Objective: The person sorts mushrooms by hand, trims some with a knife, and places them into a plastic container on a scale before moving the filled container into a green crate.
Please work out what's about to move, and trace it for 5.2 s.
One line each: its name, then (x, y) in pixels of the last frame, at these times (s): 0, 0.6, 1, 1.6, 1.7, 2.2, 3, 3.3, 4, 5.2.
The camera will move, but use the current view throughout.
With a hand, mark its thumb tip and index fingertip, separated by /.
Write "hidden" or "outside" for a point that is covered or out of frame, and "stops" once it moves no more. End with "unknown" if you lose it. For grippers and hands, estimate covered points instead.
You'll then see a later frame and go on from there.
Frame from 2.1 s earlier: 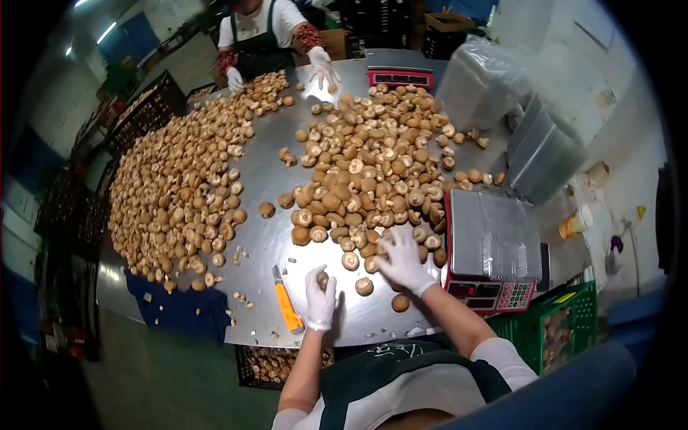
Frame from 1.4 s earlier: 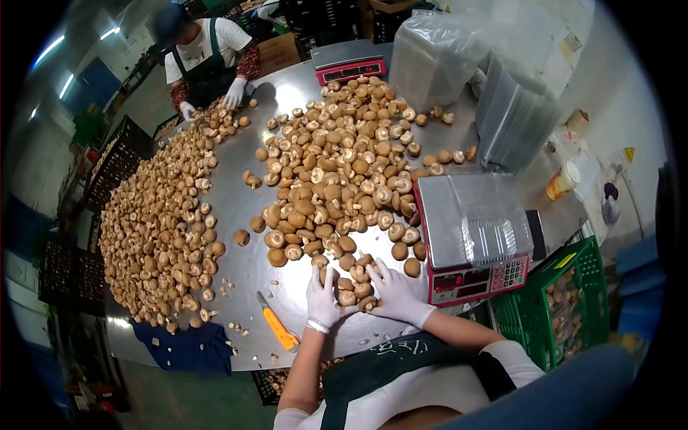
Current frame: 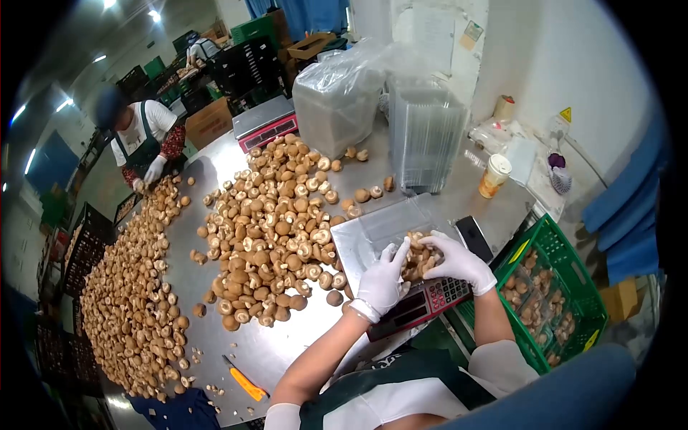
brown mushroom: hidden hidden (267, 304) (282, 322) (284, 323) (398, 263) hidden hidden hidden hidden
brown mushroom: hidden (296, 303) (296, 303) (302, 301) (307, 305) (426, 246) hidden hidden hidden hidden
left hand: (406, 283)/(405, 237) (340, 358)/(334, 351) (286, 319)/(269, 297) (290, 326)/(276, 316) (294, 327)/(280, 317) (400, 274)/(403, 260) (414, 272)/(413, 238) (399, 269)/(390, 252) (298, 298)/(294, 289) (380, 287)/(381, 267)
right hand: (426, 279)/(420, 245) (330, 333)/(322, 318) (333, 308)/(328, 303) (308, 307)/(296, 296) (312, 315)/(300, 299) (432, 259)/(418, 234) (431, 249)/(425, 228) (427, 254)/(420, 238) (452, 249)/(449, 233) (435, 267)/(430, 252)

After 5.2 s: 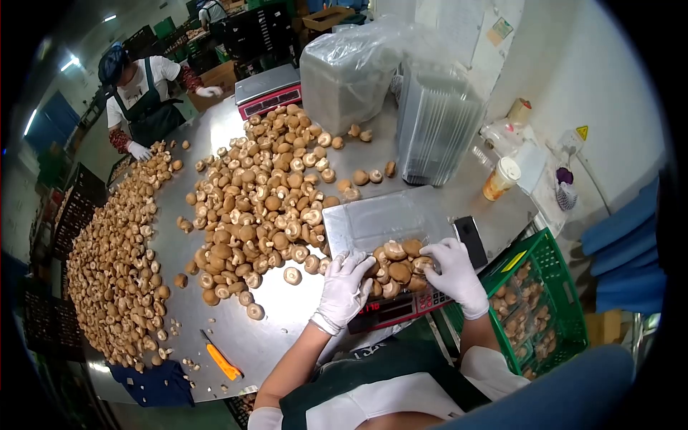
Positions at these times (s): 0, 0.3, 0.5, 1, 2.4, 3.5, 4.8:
pale brown mushroom: (424, 264) (428, 270) (353, 329) (230, 414) hidden hidden hidden
small brown mushroom: hidden hidden hidden hidden (238, 289) (229, 332) (252, 325)
brown mushroom: hidden hidden hidden (292, 275) (292, 275) (288, 274) (366, 283)
left hand: (368, 281)/(371, 260) (376, 297)/(373, 273) (369, 334)/(363, 299) (241, 412)/(239, 413) (264, 301)/(249, 287) (240, 339)/(226, 321) (244, 326)/(244, 314)
right hand: (429, 269)/(426, 253) (434, 269)/(434, 257) (367, 327)/(364, 322) (280, 339)/(276, 334) (420, 281)/(421, 266) (282, 291)/(277, 283) (370, 282)/(363, 272)

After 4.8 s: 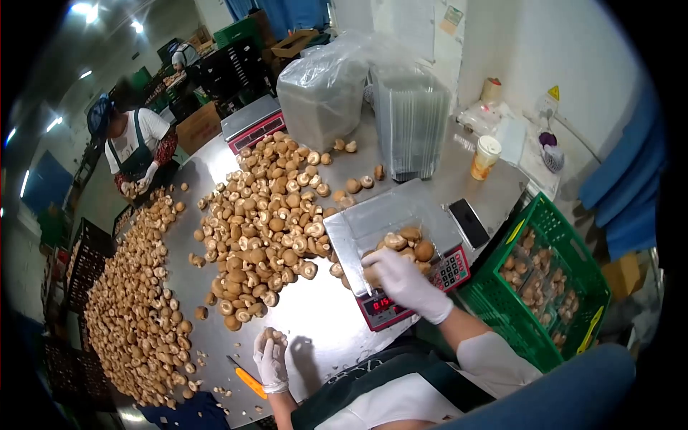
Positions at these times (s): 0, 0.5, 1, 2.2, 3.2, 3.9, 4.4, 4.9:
clear plastic clamshell container: (398, 254) (398, 254) (398, 254) (415, 269) (564, 313) hidden hidden hidden
small brown mushroom: (275, 338) (302, 318) (332, 287) (300, 305) stops
left hand: (268, 340)/(266, 329) (309, 326)/(297, 310) (342, 295)/(331, 279) (384, 310)/(378, 285) (406, 282)/(397, 256) (302, 322)/(284, 308) (271, 364)/(258, 360) (231, 291)/(220, 287)
right hand: (375, 270)/(367, 263) (439, 220)/(437, 213) (436, 224)/(433, 217) (451, 286)/(451, 281) (572, 313)/(568, 315) (477, 151)/(476, 140) (425, 93)/(428, 99) (427, 177)/(424, 176)

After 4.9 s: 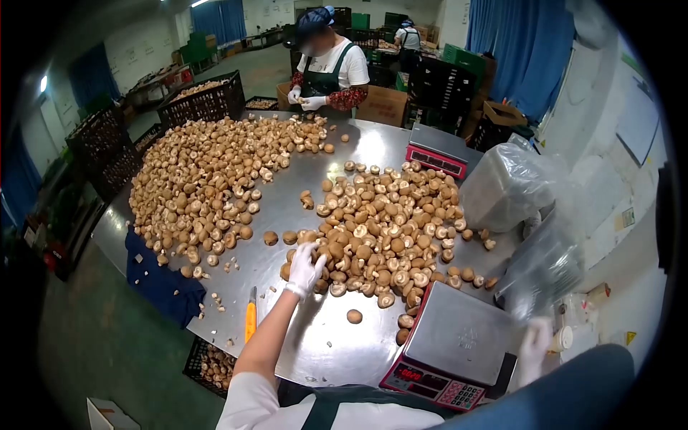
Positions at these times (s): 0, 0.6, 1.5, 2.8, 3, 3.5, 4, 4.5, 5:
clear plastic clamshell container: (532, 288) (462, 349) (466, 353) stops
brown mushroom: hidden hidden hidden (297, 256) (281, 263) (187, 338) hidden hidden hidden
large brown mushroom: hidden hidden hidden (302, 302) (302, 302) (302, 302) (302, 302) (304, 301) (310, 324)
left hand: (325, 257)/(317, 245) (345, 294)/(346, 271) (325, 323)/(324, 304) (313, 268)/(312, 261) (283, 271)/(277, 263) (221, 328)/(207, 311) (305, 334)/(298, 325) (303, 309)/(307, 288) (297, 316)/(311, 311)
right hand: (531, 328)/(530, 325) (423, 376)/(430, 360) (331, 338)/(328, 314) (405, 335)/(411, 319) (372, 327)/(378, 314) (330, 324)/(340, 303) (351, 352)/(358, 332) (362, 352)/(368, 336) (338, 350)/(339, 337)

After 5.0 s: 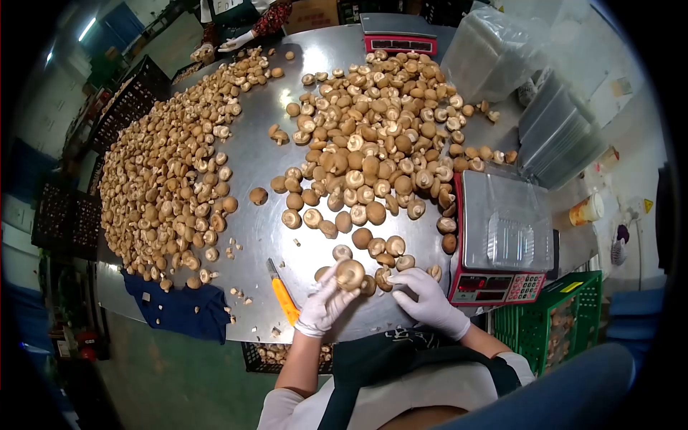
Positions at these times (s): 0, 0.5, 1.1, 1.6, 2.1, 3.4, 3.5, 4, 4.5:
large brown mushroom: (349, 275) (369, 294) (305, 305) hidden hidden hidden hidden hidden hidden
handful of brown mushrooms: (387, 261) (387, 261) (387, 261) (382, 267) (376, 272) (537, 239) (535, 240) (521, 243) (521, 243)
dark brown mushroom: hidden hidden hidden hidden hidden (417, 257) (417, 257) (415, 257) (387, 253)
left hand: (332, 275)/(344, 260) (376, 314)/(369, 287) (297, 287)/(294, 284) (376, 300)/(363, 251) (370, 295)/(356, 276) (523, 263)/(531, 232) (525, 260)/(529, 233) (353, 230)/(341, 207) (361, 248)/(355, 221)
right hand: (396, 295)/(392, 280) (384, 312)/(383, 305) (383, 327)/(385, 320) (391, 288)/(383, 248) (386, 285)/(371, 272) (543, 241)/(545, 220) (543, 243)/(544, 224) (419, 276)/(419, 247) (384, 263)/(384, 242)

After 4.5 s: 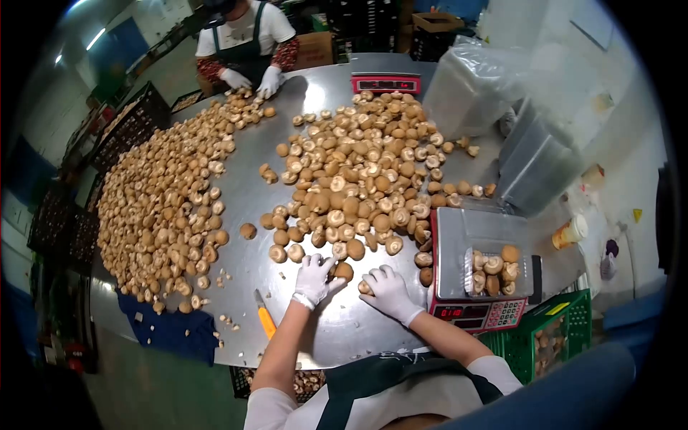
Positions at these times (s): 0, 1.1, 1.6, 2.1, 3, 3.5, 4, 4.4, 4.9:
clear plastic clamshell container: (495, 270) (495, 270) (495, 270) (495, 270) (498, 273) (488, 272) (482, 268) (470, 286) (495, 313)
brown mushroom: (343, 272) (510, 284) hidden hidden hidden hidden hidden hidden hidden
small brown mushroom: hidden (328, 273) (444, 280) (483, 269) hidden hidden hidden hidden hidden
left hand: (342, 282)/(336, 257) (333, 282)/(328, 258) (448, 297)/(451, 265) (488, 300)/(500, 273) (470, 272)/(484, 260) (470, 297)/(463, 291) (453, 289)/(450, 281) (450, 315)/(447, 271) (470, 356)/(481, 322)
right hand: (363, 296)/(363, 276) (535, 263)/(544, 247) (507, 261)/(512, 251) (517, 258)/(519, 252) (534, 275)/(535, 264) (527, 220)/(520, 211) (510, 289)/(509, 282) (502, 299)/(506, 291) (509, 332)/(508, 299)

